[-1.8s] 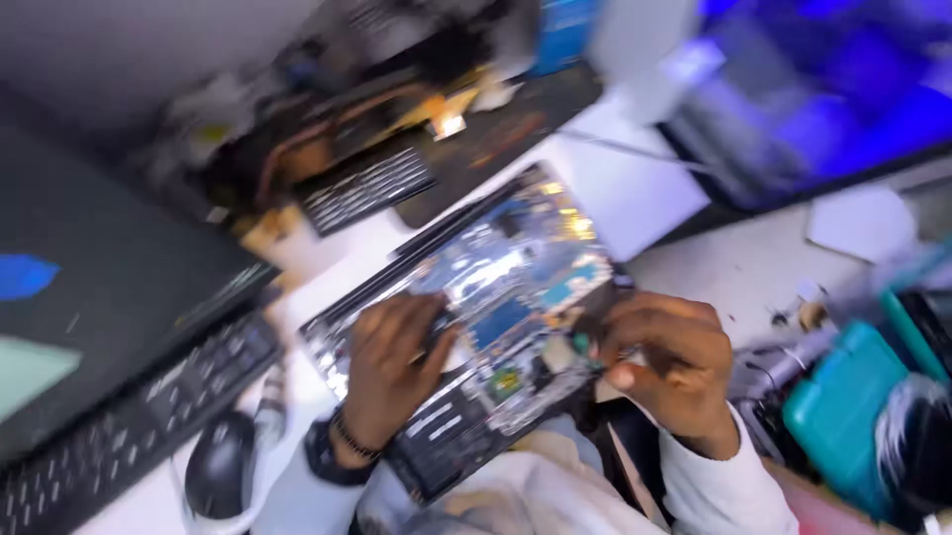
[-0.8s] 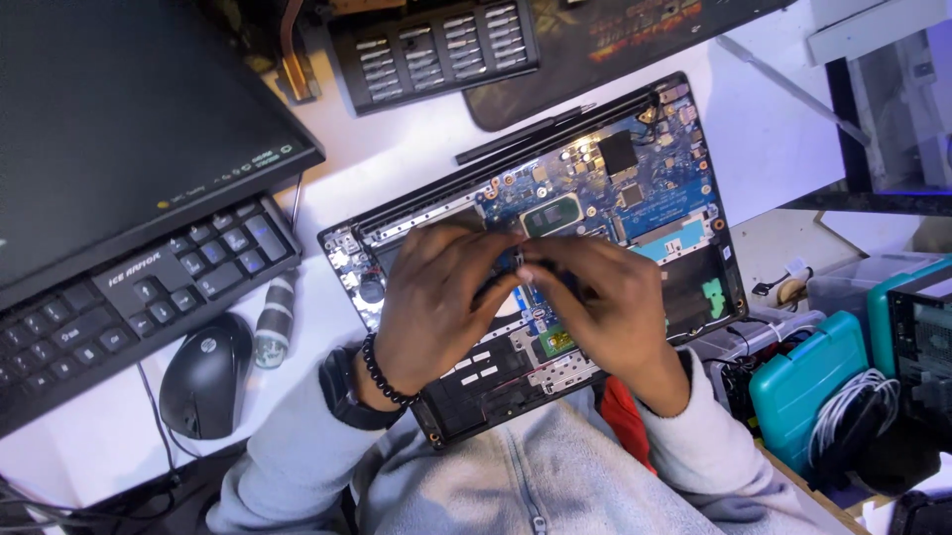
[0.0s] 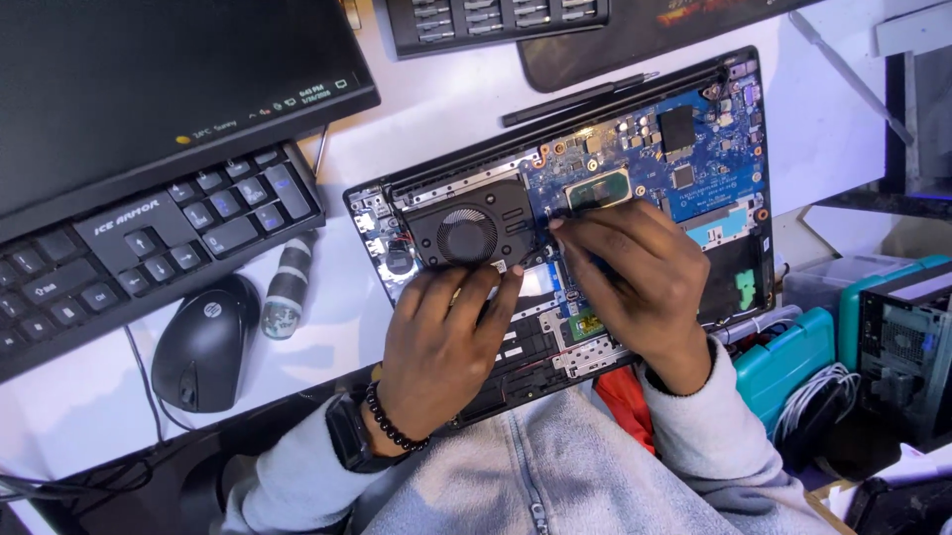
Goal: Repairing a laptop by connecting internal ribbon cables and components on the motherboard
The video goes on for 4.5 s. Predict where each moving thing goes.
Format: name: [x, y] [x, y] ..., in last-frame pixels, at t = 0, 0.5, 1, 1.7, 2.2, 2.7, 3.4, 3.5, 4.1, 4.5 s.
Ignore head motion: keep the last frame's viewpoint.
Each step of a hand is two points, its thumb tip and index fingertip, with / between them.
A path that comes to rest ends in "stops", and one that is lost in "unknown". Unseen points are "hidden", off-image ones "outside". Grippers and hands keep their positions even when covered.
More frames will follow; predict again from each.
left hand: [499, 307]/[517, 272] [508, 288]/[519, 266] [508, 295]/[536, 263] [515, 297]/[526, 260] [515, 292]/[527, 265] [517, 295]/[527, 264] [514, 297]/[528, 262] [514, 298]/[526, 264] [534, 266]/[544, 232] [538, 259]/[544, 239]
right hand: [563, 236]/[560, 231] [558, 227]/[564, 217] [553, 230]/[551, 208] [558, 236]/[563, 199] [568, 233]/[557, 191] [556, 235]/[547, 209] [551, 221]/[552, 211] [550, 223]/[547, 216] [557, 224]/[559, 211] [556, 222]/[558, 221]

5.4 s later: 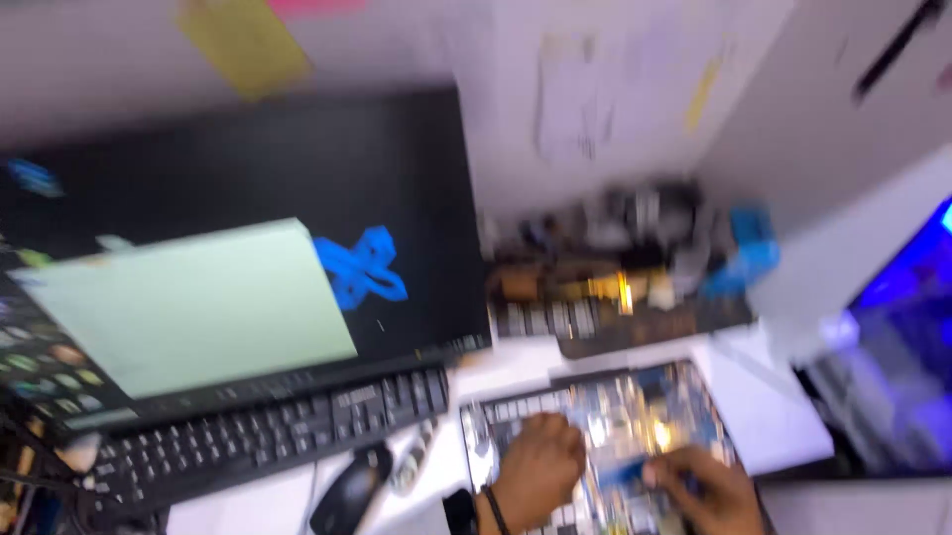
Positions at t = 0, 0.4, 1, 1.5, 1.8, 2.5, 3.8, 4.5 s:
left hand: [569, 469]/[567, 461] [592, 442]/[579, 443] [586, 442]/[568, 437] [578, 423]/[585, 397] [570, 439]/[572, 430] [565, 432]/[570, 428] [574, 450]/[585, 434] [568, 423]/[574, 426]

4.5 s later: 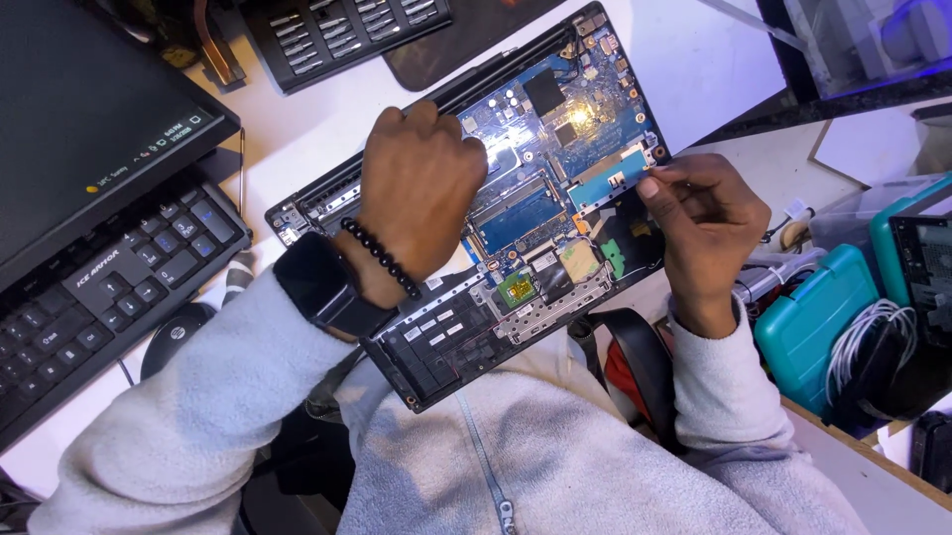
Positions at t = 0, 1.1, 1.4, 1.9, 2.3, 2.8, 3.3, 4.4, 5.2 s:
opened laptop with exposed motherboard: [483, 208] [483, 208] [483, 208] [483, 208] [483, 208] [483, 208] [489, 222] [478, 227] [478, 229]
left hand: [442, 178]/[453, 178] [525, 267]/[526, 257] [524, 265]/[525, 259] [508, 299]/[520, 277] [506, 362]/[526, 320] [361, 368]/[350, 351] [361, 388]/[362, 417] [377, 376]/[393, 387] [316, 366]/[330, 373]
right hand: [643, 179]/[661, 175] [681, 187]/[706, 187] [682, 183]/[704, 183] [676, 188]/[700, 185] [548, 274]/[544, 226] [525, 233]/[535, 190] [629, 164]/[658, 141] [664, 155]/[665, 142] outside

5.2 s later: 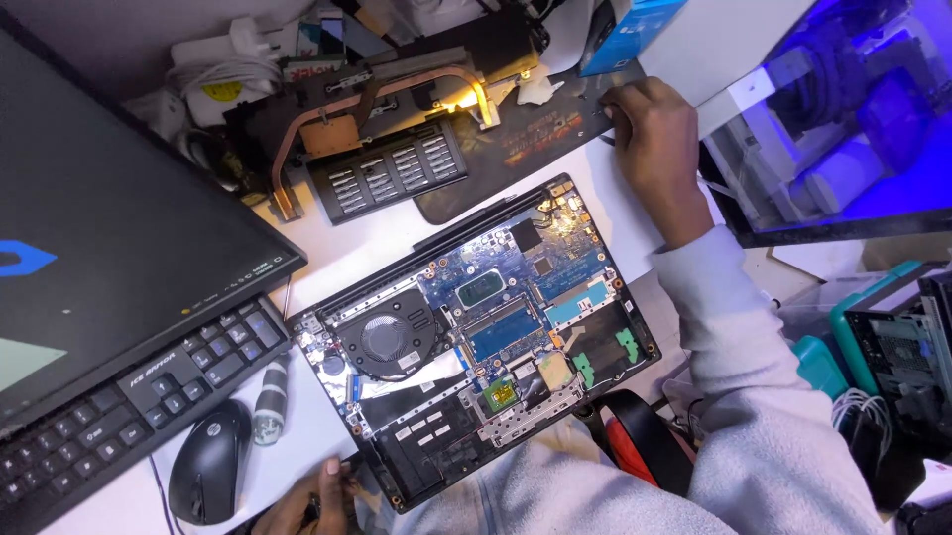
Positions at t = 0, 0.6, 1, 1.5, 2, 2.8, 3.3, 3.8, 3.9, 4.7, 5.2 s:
black precision screwdriver: [463, 223] [463, 223] [463, 223] [463, 223] [463, 223] [463, 223] [463, 223] [463, 223] [463, 223] [419, 239] [528, 364]
left hand: [331, 463]/[343, 469] [358, 478]/[375, 480] [456, 480]/[461, 465] outside/[364, 534] outside [374, 513]/[387, 503] [404, 494]/[413, 483] [341, 461]/[346, 455] [338, 453]/[343, 450] [336, 459]/[344, 455] [412, 429]/[422, 421]
right hand: [618, 107]/[604, 99] [629, 187]/[613, 199] [464, 457]/[463, 461] [366, 500]/[353, 500] [306, 466]/[270, 443] [641, 220]/[648, 184] [684, 237]/[690, 208] [524, 262]/[498, 221] [506, 248]/[456, 236] [425, 240]/[404, 230] [556, 371]/[561, 347]

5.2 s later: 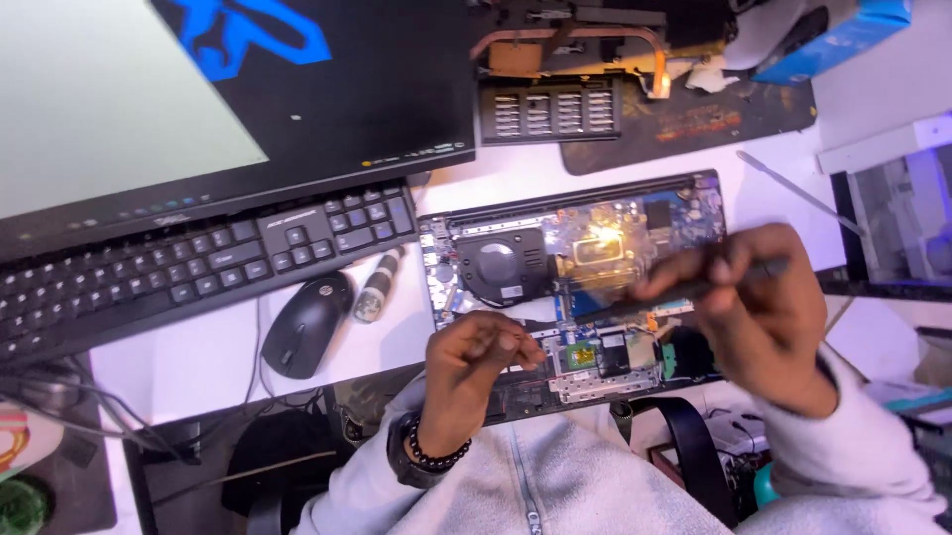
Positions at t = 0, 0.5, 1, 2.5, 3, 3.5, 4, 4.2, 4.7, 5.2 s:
black precision screwdriver: [677, 294] [725, 381] [702, 391] [802, 361] [782, 258] [820, 232] [625, 167] [617, 172] [610, 177] [593, 208]
left hand: [516, 337]/[524, 335] [575, 352]/[576, 352] [572, 353]/[576, 351] [578, 344]/[611, 315] [625, 274]/[599, 258] [618, 287]/[615, 259] [582, 282]/[569, 247] [580, 282]/[566, 244] [582, 282]/[563, 244] [560, 220]/[553, 203]
right hand: [725, 296]/[729, 280] [744, 400]/[748, 395] [719, 409]/[735, 409] [847, 369]/[862, 355] [797, 256]/[810, 225] [809, 231]/[879, 194] [602, 175]/[626, 135] [596, 182]/[621, 140] [587, 189]/[616, 145] [570, 214]/[591, 200]

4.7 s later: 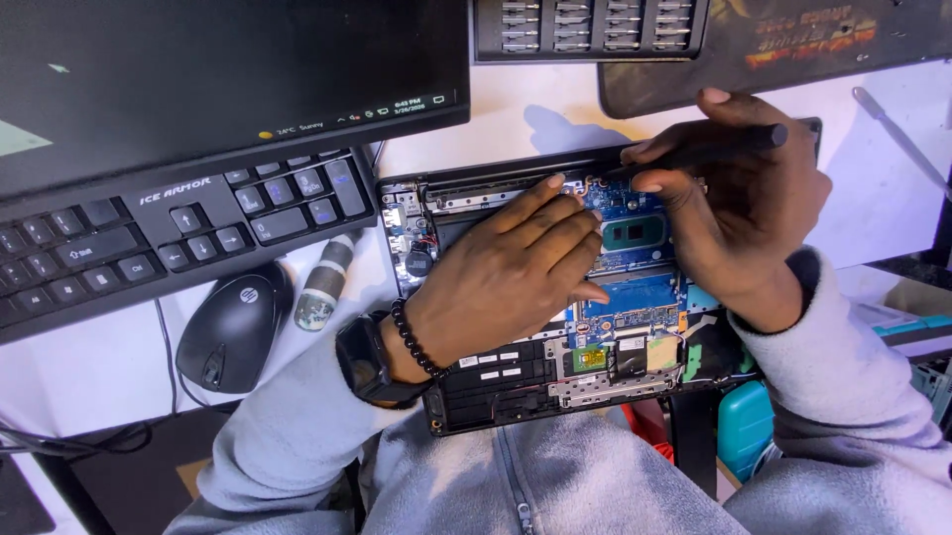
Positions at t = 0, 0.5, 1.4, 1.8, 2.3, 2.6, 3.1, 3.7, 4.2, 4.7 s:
black precision screwdriver: [690, 155] [656, 208] [663, 194] [681, 169] [677, 185] [669, 160] [868, 170] [942, 275] outside [944, 235]
left hand: [619, 302]/[596, 240] [610, 242]/[603, 215] [729, 232]/[731, 186] [648, 172]/[733, 133] [619, 189]/[723, 195] [713, 233]/[761, 120] [706, 241]/[746, 137] [818, 261]/[841, 177] [842, 43]/[857, 64] outside
right hand: [648, 170]/[716, 105] [620, 220]/[654, 191] [667, 192]/[694, 204] [626, 177]/[654, 208] [613, 205]/[684, 227] [641, 167]/[665, 220] [792, 208]/[822, 260] [899, 272]/[933, 242] [943, 212]/[924, 191] [933, 214]/[918, 190]

